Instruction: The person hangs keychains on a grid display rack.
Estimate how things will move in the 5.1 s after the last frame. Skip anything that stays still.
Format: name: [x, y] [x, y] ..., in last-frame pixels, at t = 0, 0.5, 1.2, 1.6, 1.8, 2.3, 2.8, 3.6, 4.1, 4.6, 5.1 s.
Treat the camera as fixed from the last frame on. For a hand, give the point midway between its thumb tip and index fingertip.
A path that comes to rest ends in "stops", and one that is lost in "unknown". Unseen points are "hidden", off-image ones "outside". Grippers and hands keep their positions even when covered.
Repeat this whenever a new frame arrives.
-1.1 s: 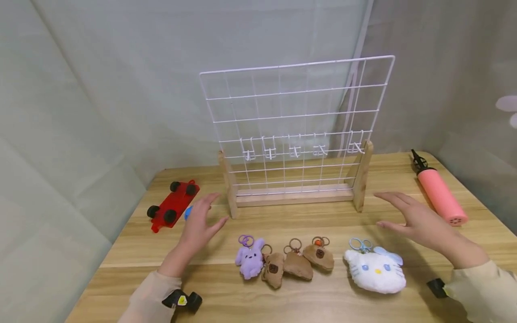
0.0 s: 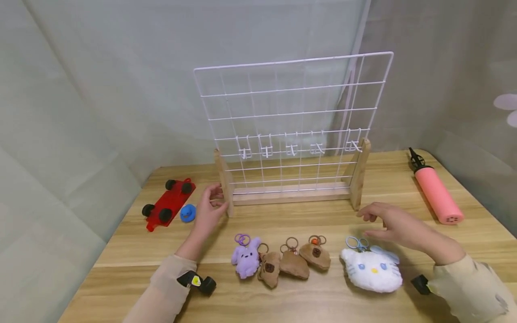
white Hello Kitty plush keychain: [372, 269] [372, 269] [372, 269] [373, 269] [373, 269] [372, 270] [372, 270] [371, 270] [364, 257] [357, 223] [359, 209]
right hand: [353, 226] [348, 233] [343, 242] [344, 242] [344, 242] [346, 241] [350, 237] [354, 231] [360, 222] [365, 207] [369, 188]

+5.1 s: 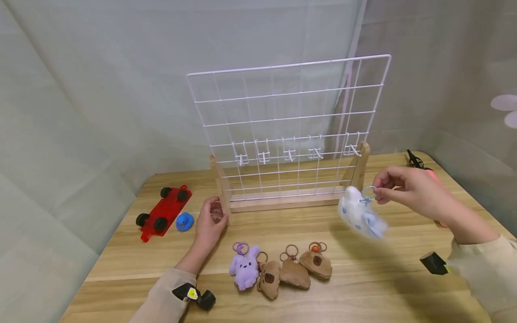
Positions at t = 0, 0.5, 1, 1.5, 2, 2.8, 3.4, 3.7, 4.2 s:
white Hello Kitty plush keychain: [360, 214] [359, 196] [355, 188] [356, 185] stops
right hand: [370, 192] [367, 172] [361, 160] [357, 156] [355, 157] [362, 154] [369, 159] [368, 168] [358, 185]

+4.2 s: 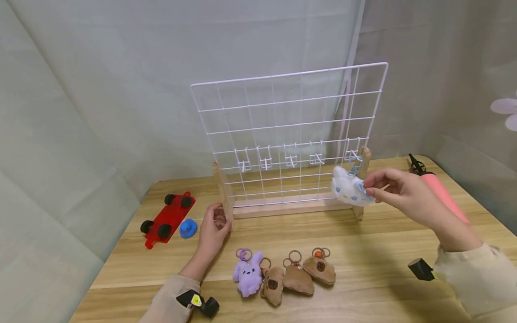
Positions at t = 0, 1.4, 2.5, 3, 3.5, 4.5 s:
right hand: [359, 189] [317, 241] [311, 253] stops

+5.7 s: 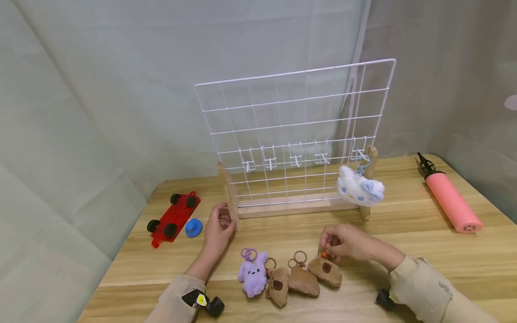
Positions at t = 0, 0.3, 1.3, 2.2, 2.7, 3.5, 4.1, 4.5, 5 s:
brown capybara plush keychain: [325, 270] [325, 270] [325, 255] [330, 232] [327, 212] [327, 189] [327, 190] [323, 189] [322, 186]
right hand: [318, 251] [318, 246] [324, 233] [329, 207] [325, 186] [325, 163] stops

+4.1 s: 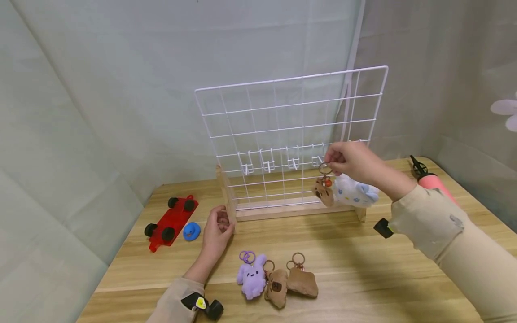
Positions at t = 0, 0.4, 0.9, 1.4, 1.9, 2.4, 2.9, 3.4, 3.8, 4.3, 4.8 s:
right hand: [320, 165] [319, 166] [319, 165] [319, 162] [317, 172] [316, 193] [310, 216] [303, 234] [297, 246] [292, 255] [289, 259]

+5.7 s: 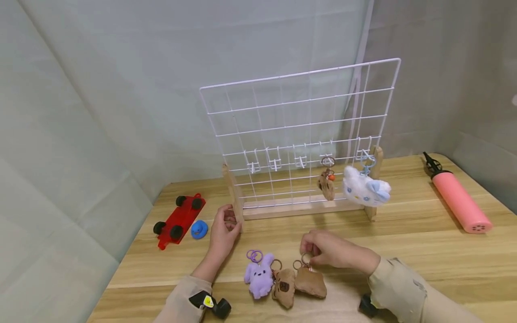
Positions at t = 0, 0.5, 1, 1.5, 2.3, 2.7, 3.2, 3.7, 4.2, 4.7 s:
brown capybara plush keychain: [310, 283] [311, 282] [311, 282] [311, 283] [312, 258] [312, 251] [308, 230] [305, 216] [304, 201] [305, 193]
right hand: [299, 260] [300, 259] [301, 256] [302, 252] [304, 238] [306, 228] [303, 206] [303, 189] [301, 172] [300, 166]

